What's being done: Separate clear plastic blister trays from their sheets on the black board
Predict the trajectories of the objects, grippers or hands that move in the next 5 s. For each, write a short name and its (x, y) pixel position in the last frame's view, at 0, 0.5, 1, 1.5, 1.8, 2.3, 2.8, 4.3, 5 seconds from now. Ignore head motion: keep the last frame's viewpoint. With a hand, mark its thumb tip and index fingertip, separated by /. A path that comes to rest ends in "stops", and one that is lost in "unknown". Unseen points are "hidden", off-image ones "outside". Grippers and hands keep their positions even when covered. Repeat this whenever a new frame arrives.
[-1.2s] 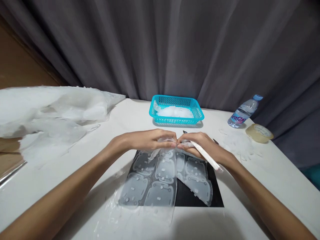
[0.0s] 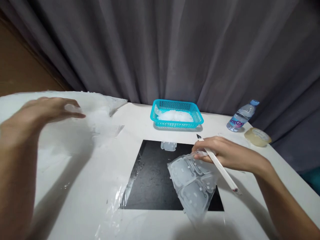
white craft knife: (218, 164) (221, 201) (196, 162) (172, 153) (188, 137) (188, 177) (196, 180) (194, 179) (192, 181)
clear plastic blister sheet: (70, 137) (61, 131) stops
clear plastic blister sheet: (193, 184) (189, 196) (186, 195) (177, 184) stops
small clear blister tray: (169, 145) (169, 147) (171, 159) (131, 150) (173, 176) (168, 164) (171, 164) (172, 162) (174, 164)
left hand: (91, 99)/(72, 106) (176, 147)/(172, 140) (181, 152)/(184, 152) (138, 151)/(139, 152) (179, 176)/(182, 171) (175, 157)/(170, 158) (173, 159)/(171, 160) (173, 162)/(169, 151) (173, 161)/(169, 157)
right hand: (196, 157)/(195, 159) (198, 209)/(189, 197) (182, 163)/(182, 152) (164, 152)/(164, 138) (180, 133)/(182, 127) (176, 161)/(175, 159) (177, 164)/(178, 165) (179, 163)/(181, 163) (178, 164)/(180, 166)

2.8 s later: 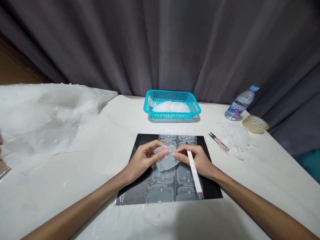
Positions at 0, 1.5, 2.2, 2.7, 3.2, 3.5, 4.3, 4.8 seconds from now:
white craft knife: (194, 172) (192, 171) (190, 174) (190, 174) (193, 172) (194, 170) (196, 172) (201, 166)
small clear blister tray: (166, 159) (167, 156) (169, 159) (169, 161) (170, 157) (171, 154) (171, 155) (170, 152)
left hand: (169, 152)/(167, 153) (169, 156)/(164, 144) (168, 155)/(165, 151) (168, 157)/(169, 158) (167, 152)/(166, 153) (167, 152)/(167, 151) (166, 150)/(167, 151) (165, 147)/(164, 149)
right hand: (174, 157)/(175, 158) (176, 156)/(178, 156) (175, 157)/(176, 159) (175, 158)/(175, 160) (178, 152)/(178, 157) (180, 150)/(179, 155) (180, 149)/(180, 156) (185, 142)/(180, 151)

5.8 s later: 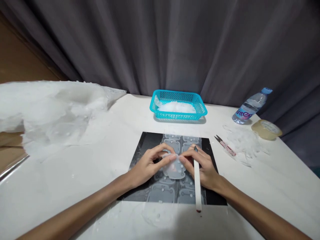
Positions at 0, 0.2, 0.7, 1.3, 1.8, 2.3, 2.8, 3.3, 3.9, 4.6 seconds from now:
white craft knife: (197, 181) (197, 182) (200, 170) (211, 174) (218, 154) (218, 160) (197, 175) (199, 192) (213, 155) (209, 162)
clear plastic blister sheet: (178, 179) (178, 179) (178, 179) (178, 179) (177, 174) (173, 173) (170, 173) (171, 172) (174, 172) (174, 172)
small clear blister tray: (174, 166) (175, 166) (168, 144) hidden hidden hidden hidden hidden hidden hidden
left hand: (175, 157)/(174, 157) (175, 158)/(176, 159) (166, 135)/(164, 139) (177, 139)/(178, 133) (176, 169)/(176, 149) (174, 172)/(168, 153) (170, 169)/(169, 149) (172, 201)/(183, 166) (186, 162)/(184, 143) (187, 162)/(185, 142)
right hand: (182, 158)/(179, 161) (183, 160)/(179, 161) (190, 144)/(184, 146) (194, 141)/(181, 137) (208, 133)/(190, 134) (198, 140)/(193, 146) (189, 162)/(190, 163) (188, 179)/(195, 189) (192, 153)/(192, 152) (192, 160)/(189, 160)

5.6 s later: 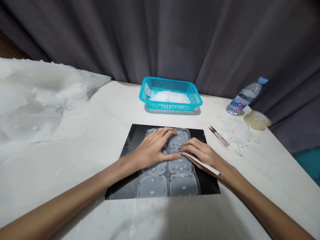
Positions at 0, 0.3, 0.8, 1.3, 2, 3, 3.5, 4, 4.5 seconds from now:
white craft knife: (201, 163) (206, 145) (211, 140) (204, 155) (215, 151) (189, 127) (192, 128) (189, 125) (193, 133)
clear plastic blister sheet: (167, 167) (168, 167) (174, 165) stops
small clear blister tray: (179, 139) (183, 131) (177, 135) (179, 134) (183, 136) (177, 131) (179, 138) (177, 147) (178, 145)
left hand: (181, 156)/(178, 135) (181, 156)/(176, 125) (182, 140)/(180, 121) (185, 136)/(182, 137) (183, 135)/(180, 138) (178, 134)/(171, 133) (182, 138)/(172, 143) (178, 142)/(170, 148) (181, 140)/(174, 138)
right hand: (185, 155)/(179, 152) (194, 131)/(187, 130) (189, 135)/(182, 132) (188, 139)/(188, 136) (193, 132)/(190, 138) (178, 132)/(180, 134) (180, 134)/(183, 137) (185, 125)/(185, 127) (184, 142)/(177, 132)

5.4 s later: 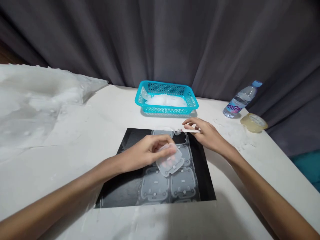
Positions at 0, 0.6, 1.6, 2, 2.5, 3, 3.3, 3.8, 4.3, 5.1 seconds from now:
white craft knife: (190, 131) (205, 143) (219, 157) (230, 120) (197, 125) (178, 148) (180, 148) (175, 152) (174, 155) (177, 163)
small clear blister tray: (170, 159) (178, 150) (180, 154) hidden hidden hidden hidden hidden hidden hidden
left hand: (180, 151)/(175, 157) (175, 148)/(170, 149) (173, 153)/(180, 154) (167, 153)/(166, 134) (160, 152)/(159, 134) (157, 153)/(157, 135) (157, 154)/(154, 137) (156, 154)/(154, 137) (156, 154)/(154, 137) (158, 153)/(153, 131)
right hand: (186, 128)/(183, 128) (186, 150)/(189, 150) (192, 154)/(194, 154) (221, 126)/(230, 131) (195, 113)/(194, 122) (160, 146)/(156, 147) (161, 146)/(161, 142) (159, 151)/(157, 152) (159, 152)/(155, 153) (162, 141)/(157, 139)

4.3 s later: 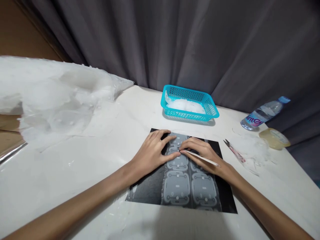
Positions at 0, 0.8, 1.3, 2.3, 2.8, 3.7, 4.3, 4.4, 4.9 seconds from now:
white craft knife: (199, 157) (201, 165) (217, 141) (201, 159) (210, 152) (214, 150) (217, 175) (216, 165) (213, 178)
small clear blister tray: (178, 140) (178, 140) (175, 141) (167, 139) (167, 145) (167, 161) (171, 153) (171, 148) (171, 150)
left hand: (179, 154)/(177, 137) (180, 153)/(176, 131) (183, 150)/(179, 121) (179, 141)/(170, 137) (180, 147)/(170, 145) (179, 168)/(174, 163) (179, 154)/(177, 155) (177, 149)/(173, 148) (175, 155)/(175, 150)
right hand: (184, 152)/(180, 152) (187, 142)/(181, 140) (191, 139)/(183, 137) (180, 149)/(179, 148) (183, 149)/(185, 151) (199, 130)/(200, 136) (186, 155)/(186, 157) (188, 149)/(187, 150) (190, 154)/(184, 151)

